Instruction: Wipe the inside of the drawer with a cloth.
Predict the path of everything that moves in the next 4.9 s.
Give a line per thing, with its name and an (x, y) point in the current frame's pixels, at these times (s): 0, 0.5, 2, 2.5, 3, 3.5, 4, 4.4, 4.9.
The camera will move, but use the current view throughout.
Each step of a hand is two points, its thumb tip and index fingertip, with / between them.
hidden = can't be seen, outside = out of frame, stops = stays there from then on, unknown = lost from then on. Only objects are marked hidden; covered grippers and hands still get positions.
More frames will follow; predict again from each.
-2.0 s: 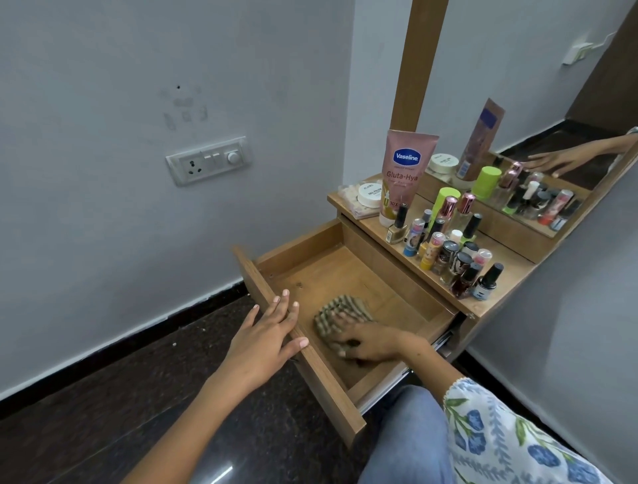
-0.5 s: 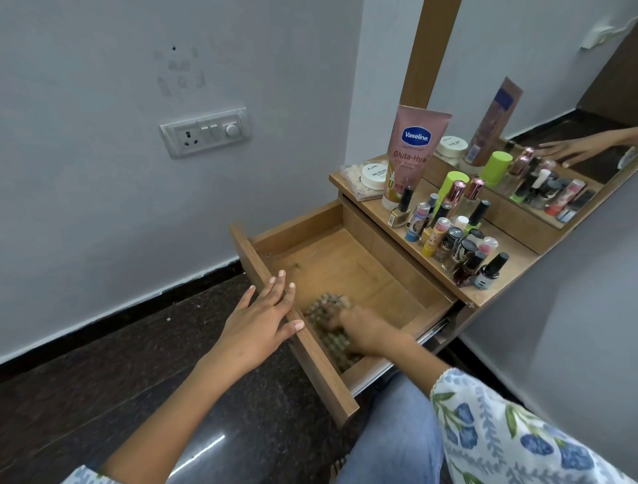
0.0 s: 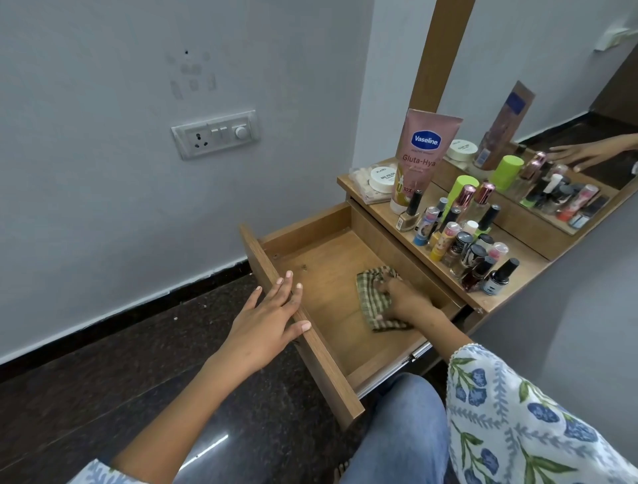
green checkered cloth: (379, 297) (321, 305) (384, 300) (397, 308) (401, 308) (368, 295) (370, 297) (371, 297) (385, 284)
right hand: (382, 313)/(374, 281) (324, 320)/(301, 297) (378, 313)/(389, 297) (362, 310)/(375, 306) (386, 321)/(392, 308) (363, 303)/(358, 268) (382, 281)/(385, 282) (393, 281)/(391, 280) (353, 293)/(382, 282)

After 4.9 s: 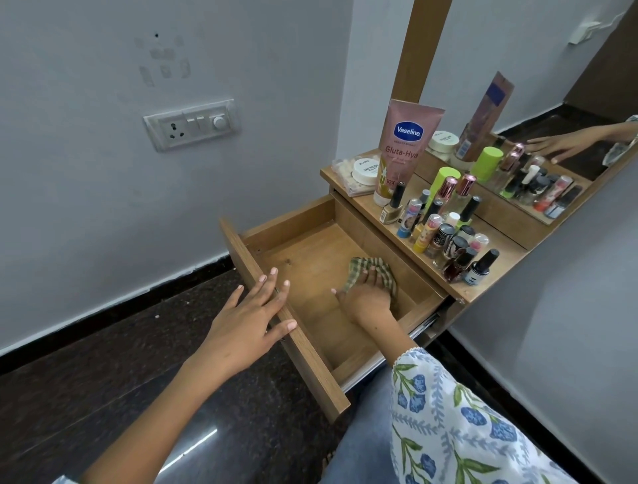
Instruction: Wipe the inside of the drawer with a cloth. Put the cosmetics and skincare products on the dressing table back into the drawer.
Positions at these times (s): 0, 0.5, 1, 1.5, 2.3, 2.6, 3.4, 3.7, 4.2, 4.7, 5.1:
green checkered cloth: (370, 276) (381, 296) (317, 309) (326, 324) (324, 331) (315, 315) (377, 299) (375, 296) (365, 290) (525, 294) (490, 241)
left hand: (293, 317)/(287, 273) (294, 318)/(286, 274) (295, 319)/(287, 275) (294, 319)/(287, 275) (294, 319)/(287, 275) (294, 318)/(287, 275) (295, 318)/(287, 274) (295, 318)/(288, 273) (312, 318)/(305, 267) (498, 340)/(500, 280) (501, 303)/(497, 250)
right hand: (338, 286)/(366, 274) (353, 289)/(371, 292) (333, 321)/(304, 315) (342, 330)/(318, 307) (335, 340)/(318, 326) (317, 319)/(306, 301) (394, 301)/(384, 286) (394, 292)/(383, 290) (377, 300)/(371, 282) (555, 313)/(554, 289) (509, 251)/(494, 232)

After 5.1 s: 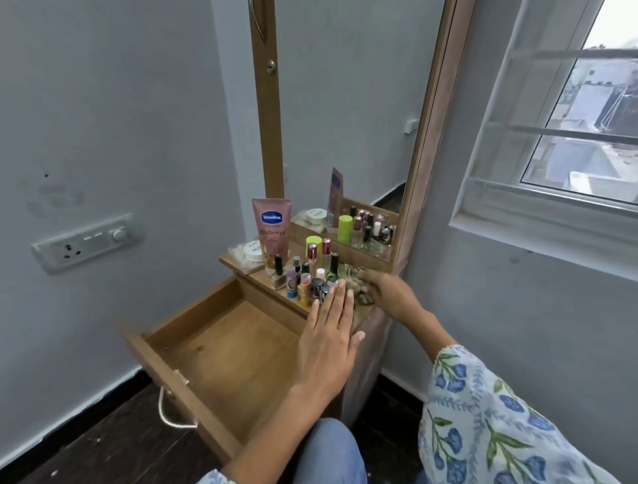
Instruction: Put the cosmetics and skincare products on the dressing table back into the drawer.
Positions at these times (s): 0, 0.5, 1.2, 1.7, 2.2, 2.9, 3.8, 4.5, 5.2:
pale blue nail polish with black cap: (349, 307) (349, 307) (339, 323) (286, 321) (281, 327) (289, 341) (301, 350) stops
dark red nail polish with black cap: (333, 308) (333, 308) (333, 308) (331, 307) (308, 339) (307, 354) stops
glitter nail polish with patterned black cap: (326, 298) (326, 298) (326, 298) (326, 298) (326, 298) (326, 298) (326, 298) (336, 312) (326, 320)
shimmery nail polish with patterned black cap: (316, 293) (316, 293) (316, 293) (316, 293) (316, 293) (316, 293) (316, 293) (315, 301) (270, 318)
left hand: (358, 328)/(344, 289) (325, 326)/(319, 297) (334, 335)/(329, 310) (296, 327)/(290, 312) (295, 334)/(292, 322) (292, 345)/(295, 331) (303, 316)/(301, 303) (314, 306)/(309, 299) (278, 321)/(273, 309)
right hand: (370, 288)/(358, 276) (375, 292)/(365, 281) (337, 323)/(341, 309) (325, 311)/(334, 297) (311, 332)/(309, 321) (310, 341)/(307, 335) (323, 312)/(330, 292) (330, 318)/(338, 308) (324, 323)/(329, 309)

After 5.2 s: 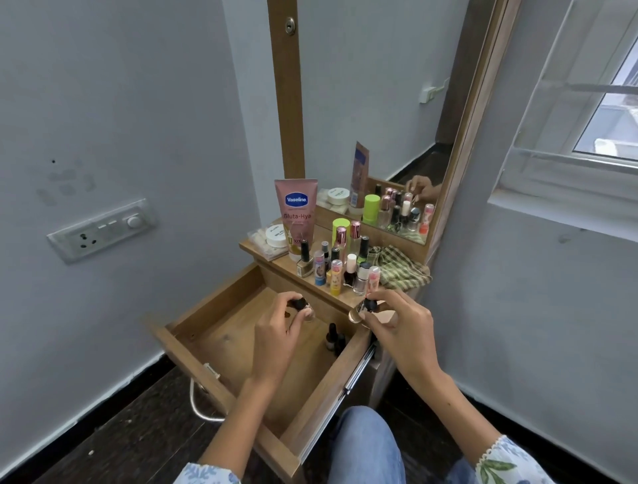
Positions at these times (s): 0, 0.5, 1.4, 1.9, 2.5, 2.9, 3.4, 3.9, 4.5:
glitter nail polish with patterned black cap: (363, 310) (345, 319) (327, 311) (303, 323) (314, 323) stops
shimmery nail polish with patterned black cap: (301, 307) (318, 325) (322, 330) (322, 330) (322, 330) (322, 330) hidden hidden hidden
clear nail polish with dark cap: (361, 279) (361, 279) (361, 279) (361, 279) (361, 279) (361, 279) (366, 275) (359, 293) (351, 316)
pink and red lip balm tube: (372, 282) (372, 282) (372, 282) (372, 282) (372, 282) (372, 282) (387, 274) stops
left hand: (310, 312)/(305, 299) (318, 332)/(317, 314) (335, 324)/(329, 303) (306, 331)/(304, 316) (307, 331)/(315, 316) (309, 310)/(306, 299) (362, 303)/(373, 279) (363, 302)/(372, 274) (353, 313)/(349, 298)
right hand: (362, 313)/(367, 298) (346, 324)/(348, 309) (333, 315)/(326, 301) (356, 315)/(351, 307) (357, 320)/(353, 312) (373, 286)/(380, 274) (379, 280)/(390, 277) (385, 296)/(394, 291) (378, 301)/(376, 294)

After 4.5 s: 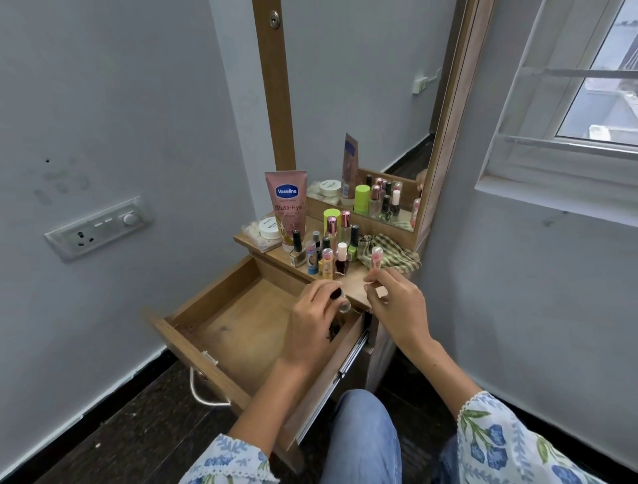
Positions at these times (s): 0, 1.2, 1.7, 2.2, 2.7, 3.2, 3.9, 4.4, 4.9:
clear nail polish with dark cap: (341, 300) (301, 326) (300, 328) (314, 327) (316, 331) (319, 326) (319, 333) stops
dark nail polish with white cap: (342, 258) (327, 326) (326, 338) stops
yellow and pink lip balm tube: (327, 265) (327, 265) (327, 265) (327, 265) (327, 265) (327, 265) (337, 262) (348, 266) (347, 272)
slim brown nail polish with black cap: (326, 248) (326, 248) (326, 248) (326, 248) (326, 248) (326, 248) (326, 248) (327, 253) (320, 268)
left hand: (343, 298)/(339, 284) (308, 328)/(305, 315) (307, 329)/(305, 316) (317, 331)/(318, 313) (318, 339)/(323, 330) (324, 324)/(323, 316) (309, 268)/(312, 248) (322, 265)/(322, 238) (324, 269)/(316, 265)
right hand: (368, 287)/(366, 280) (327, 320)/(324, 309) (327, 332)/(321, 327) (346, 316)/(340, 313) (338, 321)/(339, 318) (346, 303)/(342, 296) (337, 256)/(338, 252) (349, 255)/(351, 248) (345, 263)/(339, 262)

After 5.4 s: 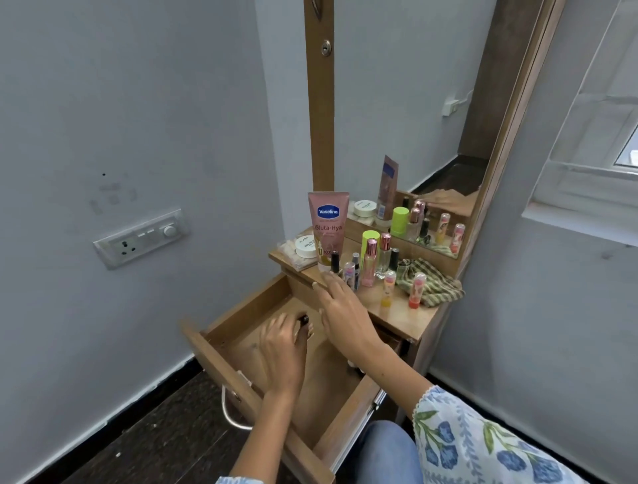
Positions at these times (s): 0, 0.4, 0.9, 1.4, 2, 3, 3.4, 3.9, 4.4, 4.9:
slim brown nail polish with black cap: (306, 323) (306, 328) (308, 332) (315, 339) (319, 342) (333, 345) (334, 346) (334, 347) hidden hidden
square gold nail polish with black cap: (335, 267) (328, 282) (319, 301) (340, 345) (343, 358) (341, 360) (341, 360) (341, 360) hidden hidden
left hand: (310, 325)/(306, 315) (311, 334)/(308, 323) (314, 334)/(309, 323) (323, 337)/(318, 327) (327, 339)/(321, 328) (337, 344)/(334, 335) (334, 344)/(337, 333) (336, 324)/(333, 312) (367, 304)/(361, 287) (377, 287)/(365, 264)
right hand: (325, 306)/(316, 276) (323, 290)/(325, 249) (328, 301)/(325, 291) (345, 336)/(341, 330) (339, 345)/(340, 338) (375, 339)/(364, 332) (367, 340)/(359, 331) (391, 296)/(384, 288) (398, 257)/(395, 254) (388, 254)/(382, 249)

